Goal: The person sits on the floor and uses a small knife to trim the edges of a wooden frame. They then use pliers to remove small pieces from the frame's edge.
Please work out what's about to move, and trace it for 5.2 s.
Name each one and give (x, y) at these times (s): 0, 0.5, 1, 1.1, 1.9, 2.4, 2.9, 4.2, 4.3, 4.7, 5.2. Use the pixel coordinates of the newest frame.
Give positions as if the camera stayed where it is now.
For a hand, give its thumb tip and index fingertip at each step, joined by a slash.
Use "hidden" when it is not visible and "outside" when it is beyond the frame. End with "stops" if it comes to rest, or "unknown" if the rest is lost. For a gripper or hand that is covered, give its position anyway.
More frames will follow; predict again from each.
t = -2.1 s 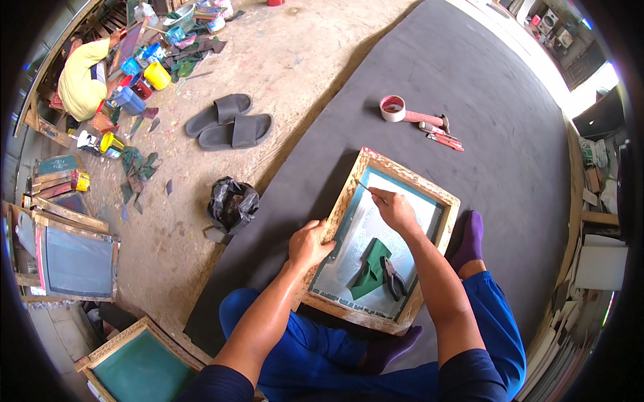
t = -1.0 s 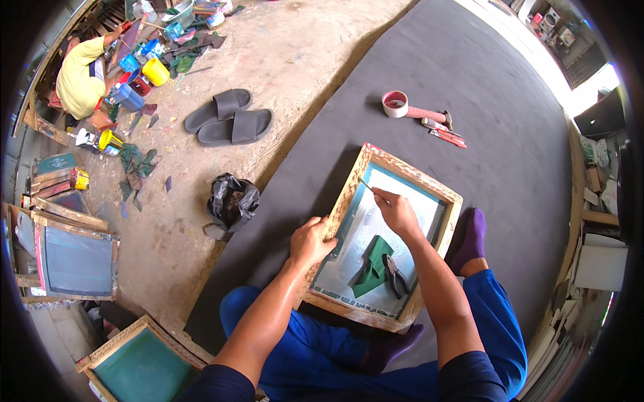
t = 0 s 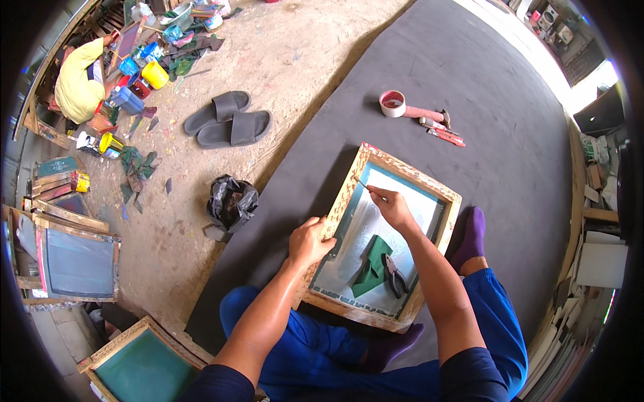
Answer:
small thin knife: (366, 187) (370, 181) (369, 180) (370, 180) (367, 179) (365, 179) (366, 177) (370, 173) stops
right hand: (372, 192)/(370, 183) (376, 190)/(374, 181) (375, 190)/(373, 180) (377, 189)/(374, 179) (375, 183)/(370, 178) (373, 183)/(368, 177) (373, 181)/(370, 173) (378, 182)/(373, 173) (377, 180)/(373, 173) (374, 176)/(367, 179) (380, 183)/(376, 175)

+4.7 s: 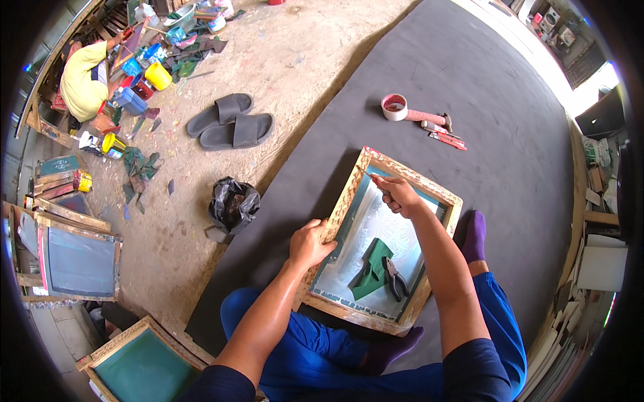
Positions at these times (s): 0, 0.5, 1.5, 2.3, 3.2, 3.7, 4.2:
right hand: (378, 179)/(371, 182) (383, 186)/(380, 178) (382, 186)/(381, 173) (381, 183)/(376, 182) (382, 193)/(380, 182) (381, 188)/(375, 188) (380, 180)/(373, 186)

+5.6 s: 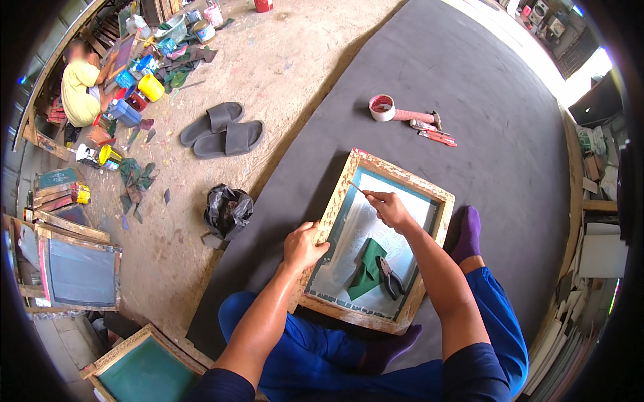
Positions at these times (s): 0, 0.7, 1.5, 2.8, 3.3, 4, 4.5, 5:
small thin knife: (362, 191) (358, 190) (364, 182) (365, 176) (363, 179) (363, 176) stops
right hand: (368, 199)/(365, 193) (367, 192)/(357, 193) (371, 190)/(367, 183) (369, 180)/(367, 175) (367, 185)/(363, 178) (368, 180)/(366, 174) stops

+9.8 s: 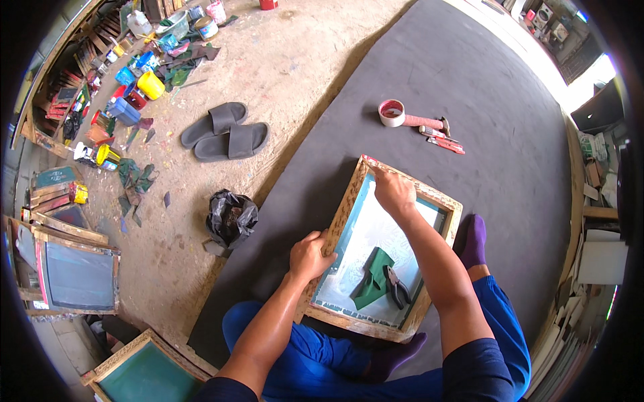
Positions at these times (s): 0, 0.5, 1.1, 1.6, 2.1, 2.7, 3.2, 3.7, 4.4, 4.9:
right hand: (380, 180)/(380, 181) (378, 175)/(372, 177) (378, 175)/(375, 174) (377, 173)/(373, 175) (376, 176)/(375, 174) (367, 178)/(366, 173) (359, 176)/(362, 174) (379, 177)/(377, 171) stops

